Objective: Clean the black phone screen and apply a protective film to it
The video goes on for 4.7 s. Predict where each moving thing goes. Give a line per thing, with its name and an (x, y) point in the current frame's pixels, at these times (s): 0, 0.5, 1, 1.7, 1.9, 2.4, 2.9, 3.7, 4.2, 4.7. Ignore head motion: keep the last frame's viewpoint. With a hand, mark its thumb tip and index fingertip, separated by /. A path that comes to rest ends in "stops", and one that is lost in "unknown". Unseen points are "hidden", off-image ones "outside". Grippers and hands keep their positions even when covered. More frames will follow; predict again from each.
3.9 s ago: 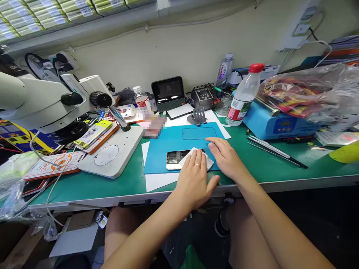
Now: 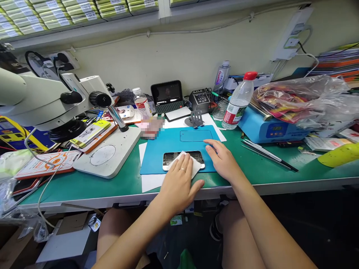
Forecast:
white cleaning wipe: (185, 163) (188, 159) (179, 158) (171, 164) (174, 162) (183, 165) (175, 164) (180, 158) (167, 159) (167, 160)
left hand: (203, 178)/(192, 156) (210, 180)/(194, 156) (197, 173)/(184, 154) (188, 178)/(178, 157) (196, 177)/(183, 156) (203, 181)/(192, 159) (193, 179)/(183, 157) (203, 171)/(187, 151) (188, 170)/(176, 152) (188, 170)/(177, 153)

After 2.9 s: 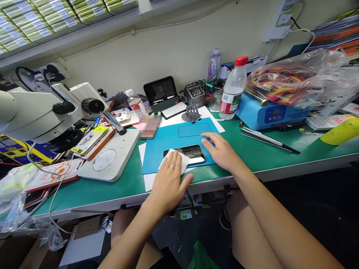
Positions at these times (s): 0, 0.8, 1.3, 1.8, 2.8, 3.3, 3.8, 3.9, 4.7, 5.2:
white cleaning wipe: (174, 161) (177, 154) (164, 157) (165, 158) (191, 153) (191, 153) (177, 155) (188, 153) (160, 162) (160, 137)
left hand: (194, 173)/(182, 153) (203, 164)/(186, 147) (188, 165)/(174, 149) (188, 165)/(176, 149) (217, 165)/(200, 146) (219, 164)/(200, 146) (204, 165)/(187, 147) (216, 164)/(197, 145) (159, 161)/(166, 157) (167, 135)/(167, 134)
right hand: (202, 139)/(199, 135) (200, 139)/(198, 136) (201, 139)/(199, 135) (201, 139)/(199, 136) (202, 138)/(200, 135) (202, 138)/(200, 135) (201, 138)/(198, 135) (201, 138)/(199, 135) (196, 132)/(197, 120) (199, 133)/(196, 118)

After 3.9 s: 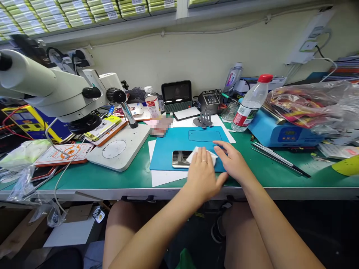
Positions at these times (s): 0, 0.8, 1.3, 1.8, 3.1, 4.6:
white cleaning wipe: (201, 157) (174, 161) (174, 139) (176, 139) hidden (171, 139)
clear screen protector with black border: (205, 136) (205, 136) (205, 136) (205, 136) (201, 138) (196, 155)
left hand: (226, 173)/(207, 151) (170, 160)/(176, 157) (179, 136)/(179, 135) (181, 140)/(181, 133) (194, 145)/(198, 126) (185, 169)/(186, 149)
right hand: (214, 146)/(211, 142) (209, 139)/(210, 127) (210, 140)/(208, 125) (208, 141)/(207, 126) (202, 144)/(198, 128) (209, 162)/(208, 141)

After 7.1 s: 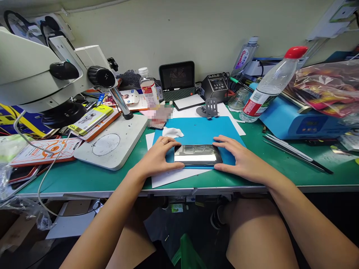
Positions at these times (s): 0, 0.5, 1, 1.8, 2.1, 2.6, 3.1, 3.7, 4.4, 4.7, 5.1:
white cleaning wipe: (172, 132) (172, 132) (172, 132) (172, 132) (172, 132) (172, 132) (172, 132) (172, 132) (176, 133) (170, 142) (165, 156)
left hand: (184, 165)/(184, 146) (184, 166)/(184, 146) (184, 166)/(184, 145) (182, 165)/(183, 145) (181, 164)/(182, 146) (181, 164)/(181, 147) (180, 166)/(181, 142) (179, 165)/(180, 142) (172, 133)/(171, 133) (167, 139)/(165, 141) (162, 155)/(162, 155)
right hand: (215, 166)/(211, 144) (215, 165)/(211, 143) (215, 165)/(211, 141) (216, 163)/(210, 142) (216, 162)/(210, 142) (216, 161)/(210, 142) (215, 162)/(211, 140) (214, 156)/(210, 140) (220, 152)/(214, 137) stops

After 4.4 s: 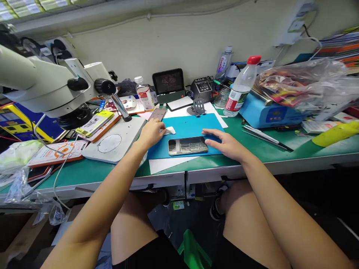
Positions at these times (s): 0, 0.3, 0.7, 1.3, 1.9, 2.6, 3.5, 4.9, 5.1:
white cleaning wipe: (169, 131) (164, 137) (160, 149) (168, 149) (176, 146) (196, 144) (197, 144) (184, 141) (197, 140)
left hand: (166, 130)/(165, 131) (161, 135)/(160, 137) (157, 148)/(158, 149) (164, 150)/(164, 152) (174, 159)/(176, 150) (194, 152)/(194, 147) (203, 164)/(202, 145) (200, 157)/(188, 140) (217, 159)/(201, 140)
right hand: (204, 141)/(200, 131) (205, 141)/(200, 132) (205, 142)/(200, 132) (205, 141)/(200, 132) (205, 139)/(201, 131) (214, 133)/(203, 130) (213, 135)/(202, 131) (210, 133)/(202, 130) (210, 134)/(202, 130)

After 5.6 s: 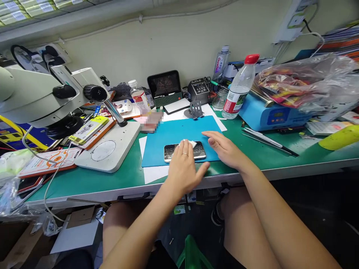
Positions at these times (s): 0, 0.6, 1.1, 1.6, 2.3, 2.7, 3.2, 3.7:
white cleaning wipe: (189, 144) (192, 146) (188, 147) (175, 150) (197, 148) (179, 146) (197, 151) (203, 147)
left hand: (208, 163)/(190, 143) (210, 163)/(193, 144) (204, 165)/(190, 146) (193, 163)/(180, 147) (210, 166)/(197, 145) (185, 159)/(180, 146) (200, 167)/(195, 148) (215, 169)/(206, 146)
right hand: (208, 139)/(199, 134) (209, 138)/(200, 134) (209, 137)/(200, 133) (202, 144)/(196, 137) (200, 147)/(194, 141) (200, 144)/(195, 140) (200, 144)/(195, 140) (205, 143)/(195, 140)

